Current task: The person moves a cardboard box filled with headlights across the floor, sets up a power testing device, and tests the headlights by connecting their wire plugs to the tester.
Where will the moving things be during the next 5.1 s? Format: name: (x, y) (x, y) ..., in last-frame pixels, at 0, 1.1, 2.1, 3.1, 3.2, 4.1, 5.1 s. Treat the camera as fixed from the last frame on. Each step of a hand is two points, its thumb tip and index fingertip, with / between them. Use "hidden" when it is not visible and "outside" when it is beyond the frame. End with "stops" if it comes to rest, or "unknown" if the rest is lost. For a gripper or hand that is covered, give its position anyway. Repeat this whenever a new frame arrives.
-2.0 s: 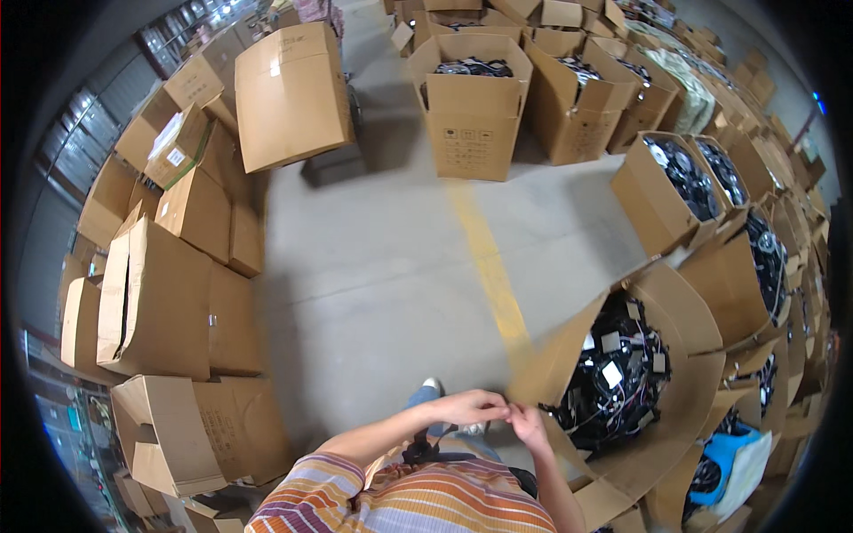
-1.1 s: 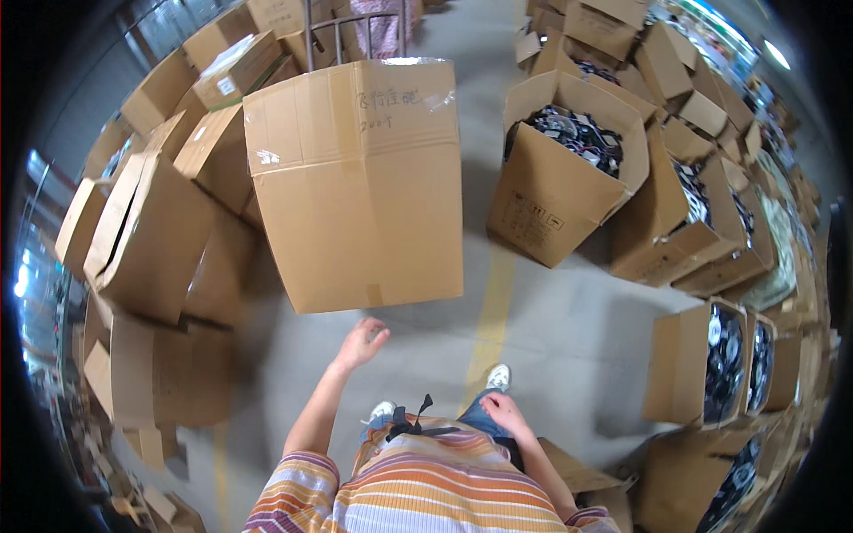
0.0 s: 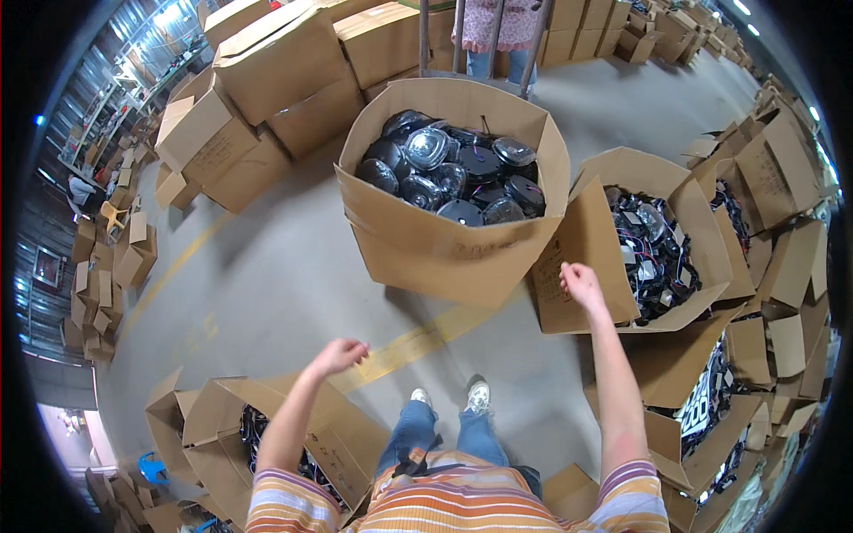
large cardboard box of round black headlights: (453, 187) (449, 191) (434, 257) (433, 266) (432, 269) (437, 290) (435, 329)
left hand: (367, 345)/(364, 357) (347, 205)/(334, 208) (337, 327)/(329, 335) (336, 332)/(329, 342) (336, 333)/(329, 343) (332, 305)/(324, 306) (358, 417)/(351, 426)
right hand: (563, 264)/(562, 280) (560, 214)/(568, 225) (551, 292)/(559, 302) (550, 309)/(559, 318) (550, 310)/(559, 319) (541, 371)/(549, 382) (539, 287)/(547, 284)

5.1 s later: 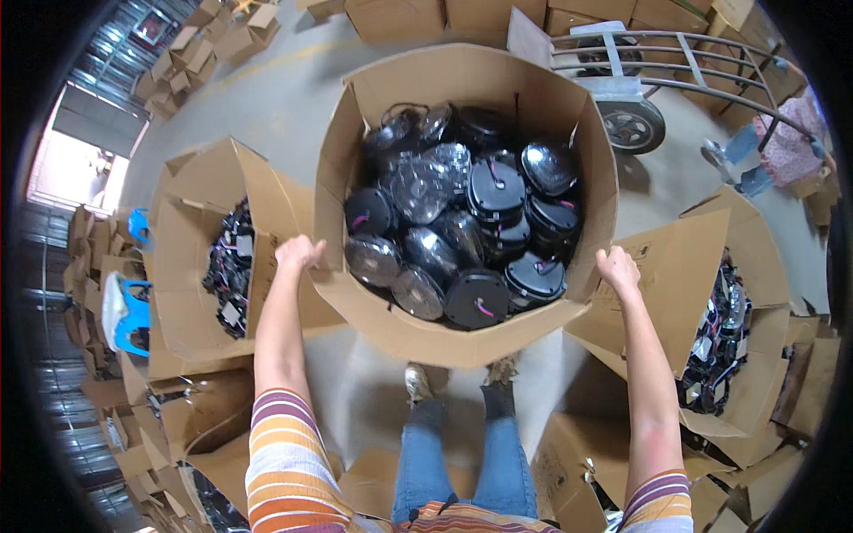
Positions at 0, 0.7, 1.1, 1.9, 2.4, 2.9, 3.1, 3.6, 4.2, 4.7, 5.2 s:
large cardboard box of round black headlights: (464, 207) (477, 258) (478, 282) (487, 284) (499, 322) (478, 322) (381, 261) stops
left hand: (318, 243)/(306, 250) (409, 399)/(399, 414) (458, 435)/(448, 452) (345, 269)/(337, 270) (364, 402)/(351, 405) (359, 397)/(347, 392) (325, 385)/(324, 379) (271, 317)/(275, 312) (314, 221)/(311, 223) (354, 126)/(353, 135) (341, 86)/(346, 92)
right hand: (603, 253)/(612, 260) (637, 215)/(647, 214) (655, 268)/(667, 260) (559, 433)/(557, 429) (617, 432)/(616, 439) (527, 483)/(505, 486) (420, 445)/(392, 449) (365, 465)/(352, 465) (358, 304)/(353, 314) (413, 163)/(411, 177) (468, 16)/(469, 22)

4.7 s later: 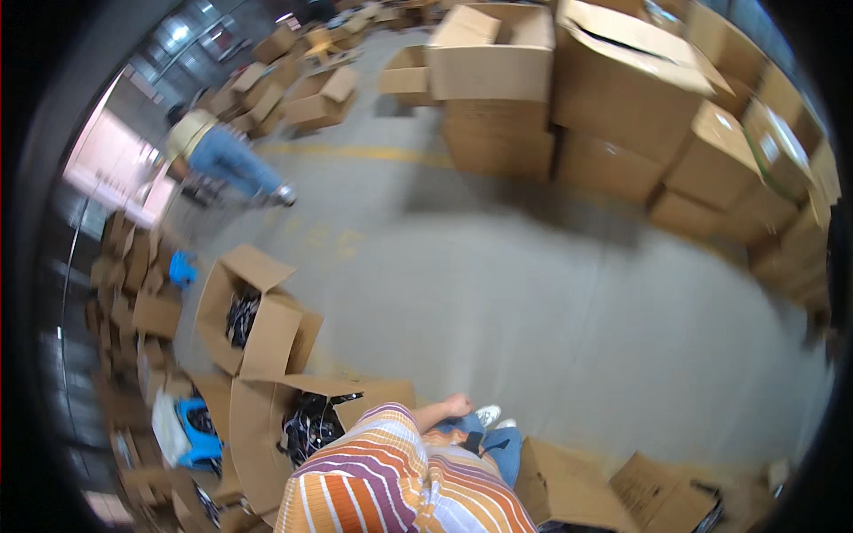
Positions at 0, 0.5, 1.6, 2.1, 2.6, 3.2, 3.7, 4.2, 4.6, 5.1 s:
tall cardboard box of wired headlights: (300, 429) (300, 429) (300, 429) (300, 429) (300, 429) (300, 429) (300, 429) (300, 429) (300, 429) (306, 459)
left hand: (472, 408)/(468, 410) (457, 338)/(460, 343) (364, 274)/(369, 278) (347, 255)/(352, 257) (314, 282)/(321, 287) (324, 251)/(333, 254) (295, 233)/(303, 235) (328, 288)/(335, 284) (355, 320)/(362, 310) (357, 399)/(371, 391)
right hand: (524, 472)/(518, 477) (616, 286)/(615, 298) (429, 171)/(433, 175) (365, 178)/(369, 179) (309, 193)/(313, 194) (287, 194)/(289, 193) (291, 206)/(293, 204) (280, 248)/(284, 246) (262, 296)/(265, 292) (240, 396)/(245, 393)

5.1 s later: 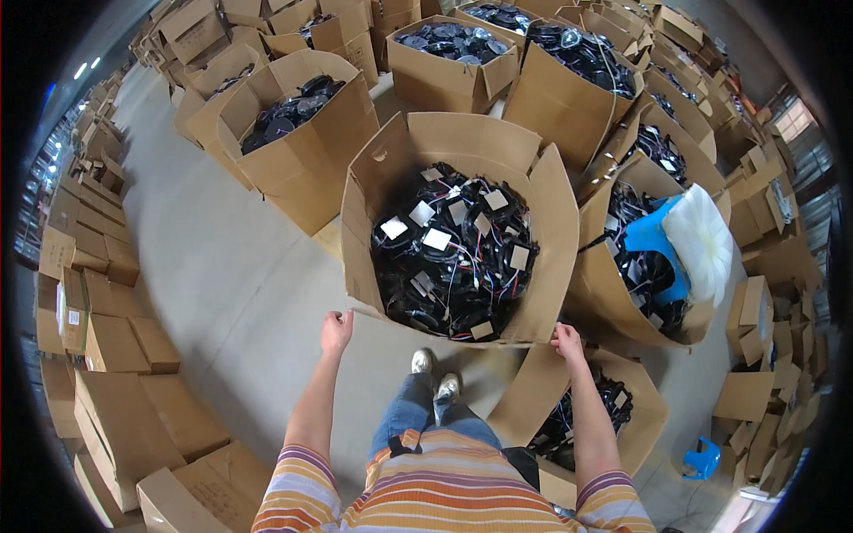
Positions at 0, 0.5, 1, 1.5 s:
tall cardboard box of wired headlights: (457, 237) (455, 238) (453, 231) (436, 192)
left hand: (349, 310)/(342, 317) (358, 279)/(346, 289) (347, 274)/(336, 282) (332, 188)/(324, 193)
right hand: (558, 323)/(555, 328) (548, 329)/(552, 334) (539, 317)/(546, 321) (478, 255)/(481, 269)

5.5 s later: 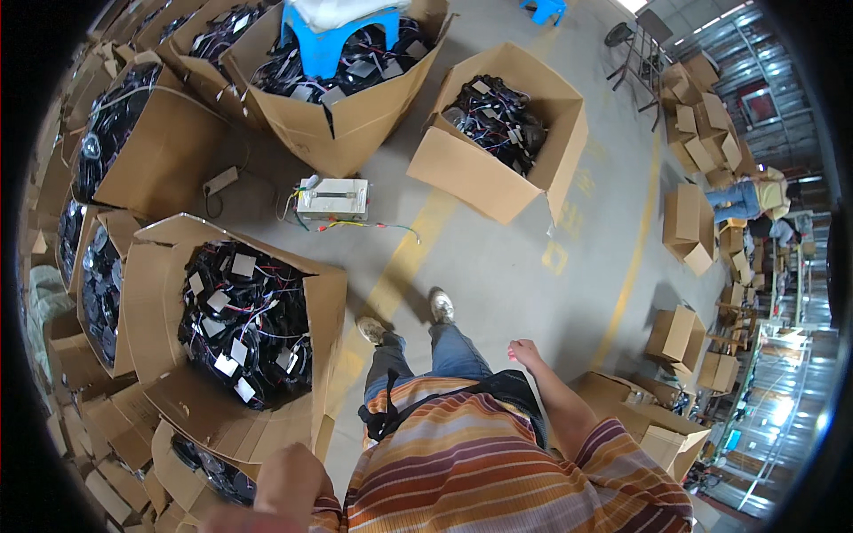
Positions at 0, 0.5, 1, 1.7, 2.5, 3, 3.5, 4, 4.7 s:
short cardboard box of wired headlights: (498, 131) (498, 131) (498, 131) (498, 131) (498, 131) (498, 131) (502, 137) (500, 176) (504, 207)
right hand: (508, 342)/(507, 349) (547, 319)/(544, 325) (550, 324)/(544, 329) (570, 294)/(564, 301) (571, 300)/(565, 307) (554, 235)/(555, 229) (526, 207)/(530, 205) (507, 267)/(508, 269) (544, 275)/(541, 264)

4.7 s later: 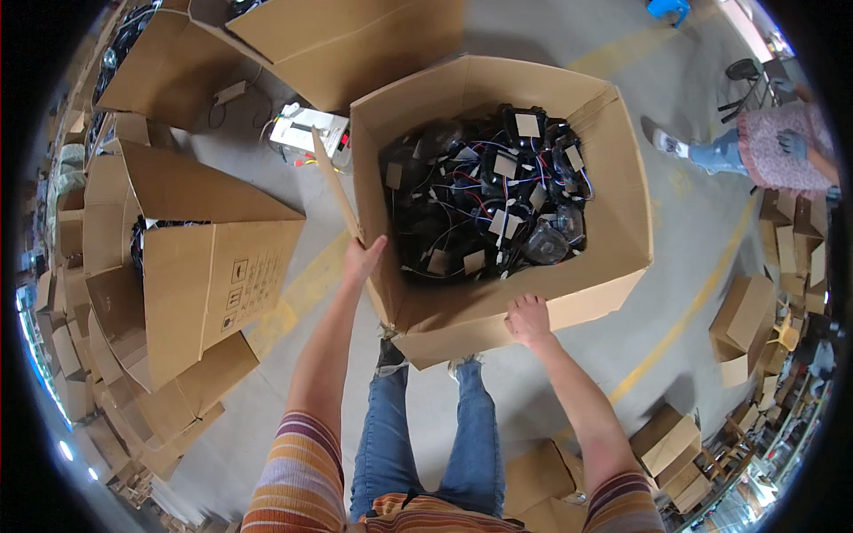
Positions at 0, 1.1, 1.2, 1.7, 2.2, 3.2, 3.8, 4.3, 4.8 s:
short cardboard box of wired headlights: (493, 203) (489, 197) (479, 187) (517, 156) (510, 159) (496, 141) (506, 152) stops
white power tester with handle and leads: (309, 135) (309, 135) (309, 135) (309, 135) (309, 135) (309, 135) (309, 135) (304, 138) (315, 178)
left hand: (383, 238)/(366, 238) (396, 221)/(390, 228) (401, 212)/(394, 216) (441, 211)/(429, 222) (398, 93)/(379, 92) (382, 164)/(366, 175) (260, 286)/(253, 280) stops
right hand: (504, 324)/(509, 307) (549, 300)/(548, 303) (558, 284)/(558, 289) (565, 263)/(568, 273) (542, 284)/(542, 287) (590, 231)/(595, 230) (289, 155)/(293, 149) (297, 144)/(308, 139) (314, 184)/(322, 192)

